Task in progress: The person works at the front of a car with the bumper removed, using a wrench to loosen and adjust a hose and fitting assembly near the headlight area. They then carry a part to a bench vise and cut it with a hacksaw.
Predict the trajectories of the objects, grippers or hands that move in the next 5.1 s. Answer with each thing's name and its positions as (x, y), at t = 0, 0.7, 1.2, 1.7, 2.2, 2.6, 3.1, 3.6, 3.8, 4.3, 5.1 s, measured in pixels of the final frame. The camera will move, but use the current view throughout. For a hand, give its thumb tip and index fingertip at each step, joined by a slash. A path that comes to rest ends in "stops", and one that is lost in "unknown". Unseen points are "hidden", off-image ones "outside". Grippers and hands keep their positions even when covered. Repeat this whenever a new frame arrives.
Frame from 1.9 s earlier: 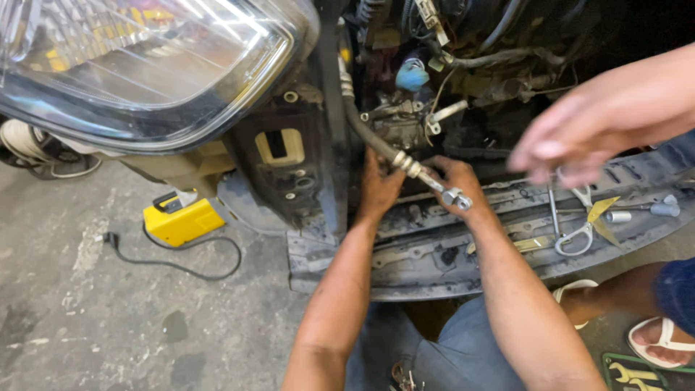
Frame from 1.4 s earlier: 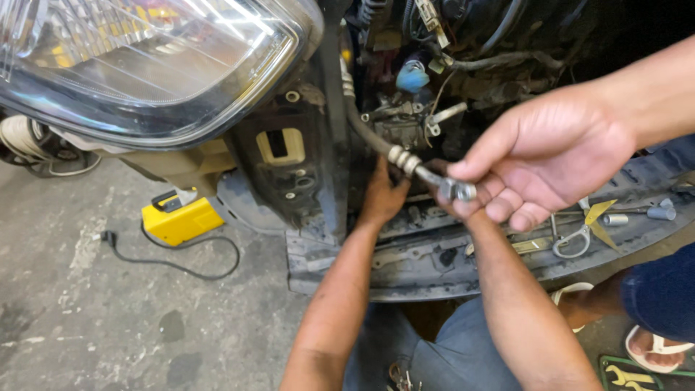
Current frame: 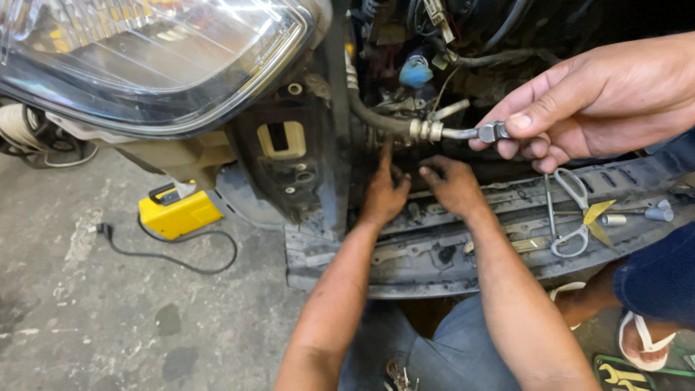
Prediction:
left hand: (406, 178)/(385, 136) (407, 178)/(386, 135) (406, 180)/(386, 134) (407, 181)/(385, 134) (409, 176)/(388, 137) (411, 179)/(390, 139) (417, 175)/(392, 135) (413, 175)/(388, 131) (415, 179)/(391, 133) (416, 176)/(392, 133) (416, 172)/(401, 141)
right hand: (422, 171)/(423, 164) (422, 171)/(424, 163) (423, 171)/(424, 163) (425, 166)/(431, 153) (416, 137)/(411, 116) (473, 176)/(465, 163) (476, 130)/(428, 150) (464, 122)/(431, 104) (475, 111)/(445, 113) (497, 81)/(450, 96) (439, 104)/(429, 102)

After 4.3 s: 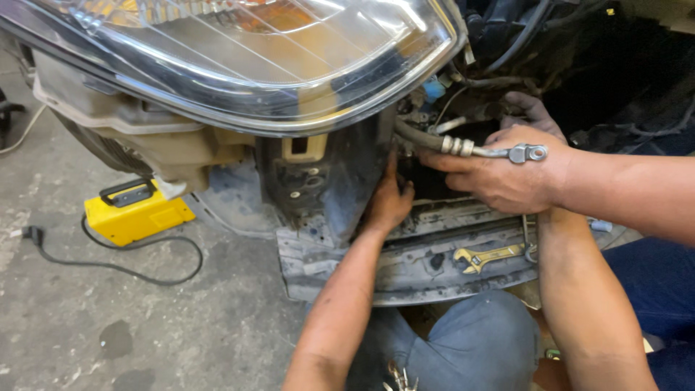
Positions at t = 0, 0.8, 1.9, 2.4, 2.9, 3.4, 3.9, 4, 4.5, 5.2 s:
left hand: (409, 185)/(390, 143) (408, 182)/(395, 152) (404, 187)/(390, 143) (401, 190)/(387, 149) (397, 192)/(393, 179) (398, 215)/(387, 196) (394, 218)/(384, 207) (395, 217)/(383, 203) (394, 213)/(386, 201) (396, 206)/(391, 195)
right hand: (506, 105)/(459, 114) (448, 121)/(436, 118) (434, 169)/(425, 176) (432, 178)/(421, 174) (403, 208)/(402, 206) (400, 221)/(395, 210) (397, 222)/(395, 210) (399, 221)/(395, 210) (403, 221)/(397, 208) (401, 210)/(401, 211)

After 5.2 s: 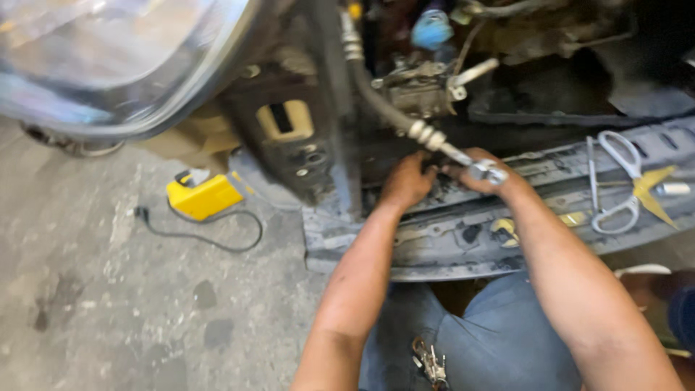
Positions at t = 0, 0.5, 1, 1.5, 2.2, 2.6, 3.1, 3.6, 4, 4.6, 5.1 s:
left hand: (435, 167)/(430, 155) (437, 159)/(432, 148) (437, 158)/(432, 145) (433, 115)/(415, 72) (425, 108)/(411, 81) (419, 121)/(399, 92) (410, 138)/(398, 121) (407, 143)/(398, 128) (403, 147)/(395, 143) (408, 159)/(413, 163) (398, 123)/(418, 101)

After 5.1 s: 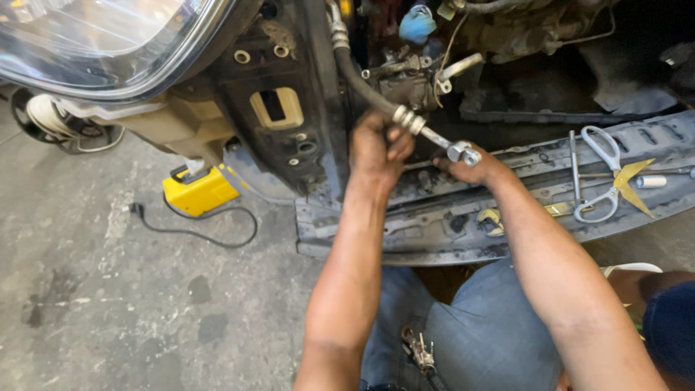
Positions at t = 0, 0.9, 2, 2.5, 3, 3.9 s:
left hand: (388, 113)/(407, 91) (415, 38)/(389, 9) (410, 141)/(390, 118) (400, 158)/(400, 165) (411, 156)/(379, 110) (418, 146)/(410, 123)

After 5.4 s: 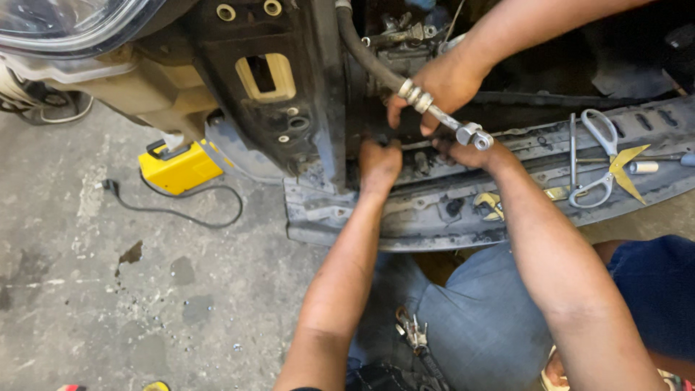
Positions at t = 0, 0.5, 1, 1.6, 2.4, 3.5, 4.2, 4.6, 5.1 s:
left hand: (394, 140)/(384, 126) (390, 132)/(380, 120) (402, 137)/(377, 109) (422, 164)/(412, 155) (418, 166)/(405, 159) (412, 154)/(403, 149) (412, 148)/(396, 136) (412, 148)/(395, 135) (406, 154)/(394, 150)
right hand: (431, 143)/(430, 146) (429, 133)/(435, 139) (431, 144)/(433, 148) (434, 162)/(426, 144) (426, 151)/(424, 147) (427, 148)/(433, 148) (429, 138)/(443, 151) (428, 139)/(439, 151) (422, 141)/(426, 144)

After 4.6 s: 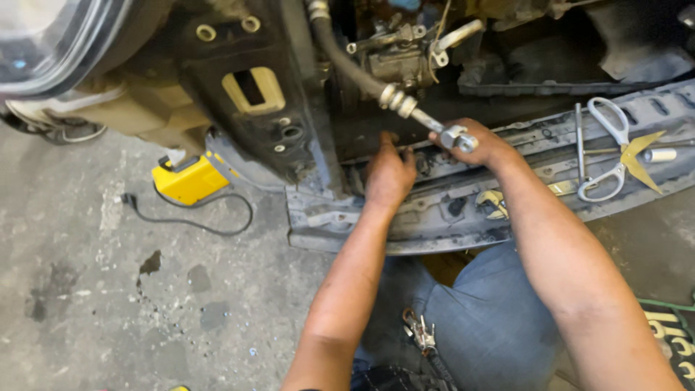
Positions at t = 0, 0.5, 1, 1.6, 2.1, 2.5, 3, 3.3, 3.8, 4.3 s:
left hand: (411, 147)/(394, 135) (406, 153)/(394, 150) (398, 149)/(385, 144) (379, 62)/(343, 54) (376, 52)/(349, 52) (379, 51)/(354, 52) (380, 51)/(364, 66) (382, 50)/(362, 62) (381, 51)/(367, 72) (380, 50)/(367, 72)
right hand: (427, 137)/(440, 148) (422, 139)/(427, 142) (424, 134)/(431, 133) (423, 135)/(431, 129) (423, 134)/(431, 127) (423, 132)/(434, 124) (423, 131)/(434, 126) (424, 130)/(436, 125) stops

